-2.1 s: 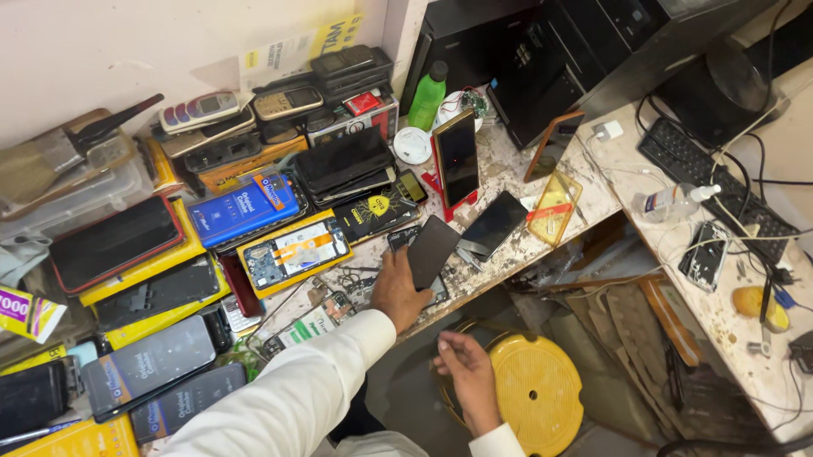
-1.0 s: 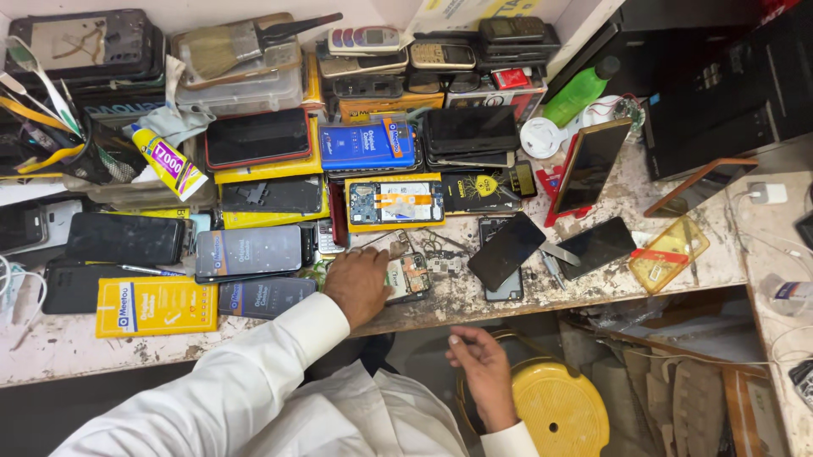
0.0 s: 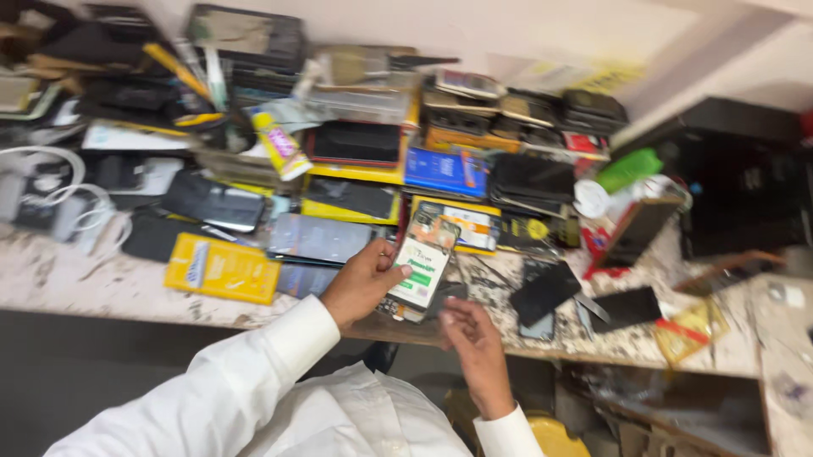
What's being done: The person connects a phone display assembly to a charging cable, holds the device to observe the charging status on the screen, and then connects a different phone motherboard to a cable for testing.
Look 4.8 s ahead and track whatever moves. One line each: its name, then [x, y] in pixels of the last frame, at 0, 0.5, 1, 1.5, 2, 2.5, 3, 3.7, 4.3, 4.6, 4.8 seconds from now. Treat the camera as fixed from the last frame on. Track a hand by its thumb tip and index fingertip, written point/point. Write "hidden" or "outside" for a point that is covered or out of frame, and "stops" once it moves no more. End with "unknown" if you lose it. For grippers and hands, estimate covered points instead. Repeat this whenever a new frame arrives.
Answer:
backless phone with green and white battery: [422, 264] [187, 257] outside outside outside outside outside outside outside outside outside
left hand: [405, 271]/[399, 265] [205, 274]/[197, 269] outside outside outside outside outside outside outside outside outside
right hand: [448, 321]/[446, 311] [253, 310]/[254, 281] [76, 295]/[95, 257] [53, 284]/[57, 278] [61, 275]/[67, 274] [16, 279]/[19, 282] outside outside outside outside [104, 255]/[109, 248]

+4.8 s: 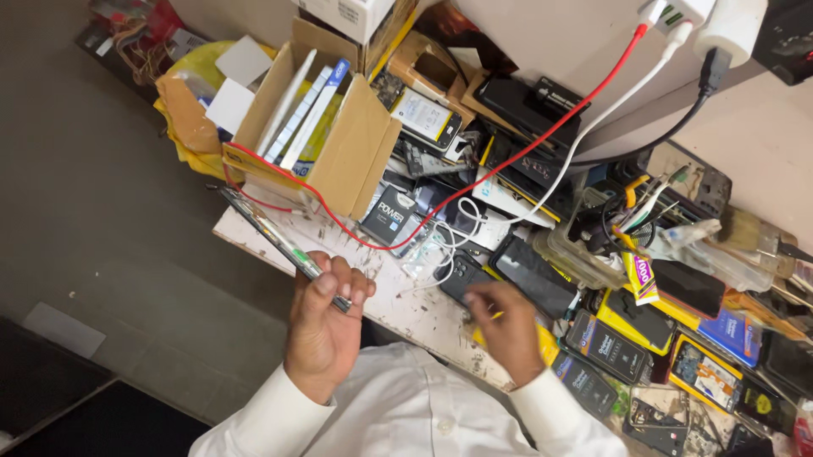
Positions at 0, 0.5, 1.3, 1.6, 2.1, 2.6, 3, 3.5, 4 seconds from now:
backless phone with green and white battery: [282, 244] [333, 237] [429, 267] [436, 278] [434, 274] [421, 275] stops
white charging cable: [483, 221] [489, 208] [568, 260] [572, 263] [574, 269] [577, 274] [567, 264] [582, 267] [583, 270]
left hand: [331, 284]/[330, 271] [344, 241]/[362, 262] [420, 277]/[467, 294] [429, 294]/[477, 304] [433, 288]/[473, 300] [459, 302]/[474, 296] [465, 311]/[472, 297] [476, 301]/[474, 305] [482, 304]/[478, 303]
right hand: [468, 295]/[468, 288] [422, 292]/[417, 282] [517, 360]/[520, 338] [529, 370]/[525, 353] [539, 364]/[547, 346] [540, 373]/[548, 356] [557, 369]/[564, 357] [547, 366]/[560, 364] [547, 366]/[561, 368]

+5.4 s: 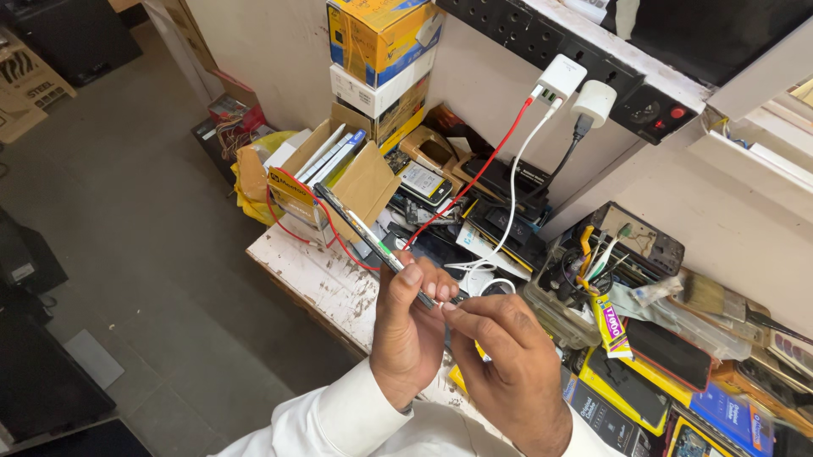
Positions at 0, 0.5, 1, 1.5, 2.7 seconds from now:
backless phone with green and white battery: [375, 244] [411, 259] [438, 239] [450, 268] [413, 228]
white charging cable: [485, 260] [480, 253] [483, 245] [486, 249] [463, 238]
left hand: [412, 269]/[411, 277] [436, 270]/[422, 256] [453, 295]/[440, 263] [454, 328]/[448, 276] [419, 286]/[412, 246]
right hand: [451, 328]/[451, 312] [452, 323]/[460, 299] [470, 308]/[476, 301] [478, 333]/[480, 323] unknown

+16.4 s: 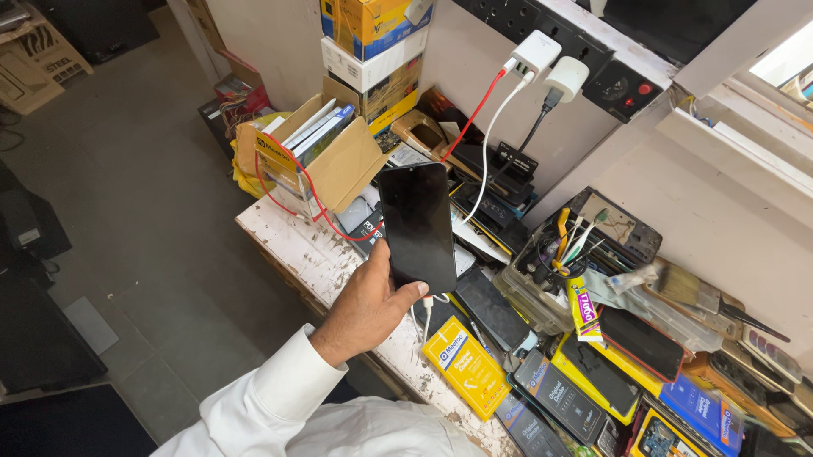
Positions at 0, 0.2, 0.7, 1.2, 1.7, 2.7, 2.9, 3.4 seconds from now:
backless phone with green and white battery: [418, 230] [424, 230] [456, 251] [453, 248] [434, 249] [449, 234] [414, 242] [420, 269]
white charging cable: [461, 226] [465, 226] [491, 182] [488, 181] [465, 229] [472, 227] [459, 241] [497, 186]
left hand: [423, 285]/[405, 254] [428, 289]/[411, 248] [451, 314]/[441, 263] [443, 307]/[433, 263] [472, 301]/[443, 252] [466, 299]/[451, 248] [428, 314]/[436, 265] [401, 345]/[438, 296]

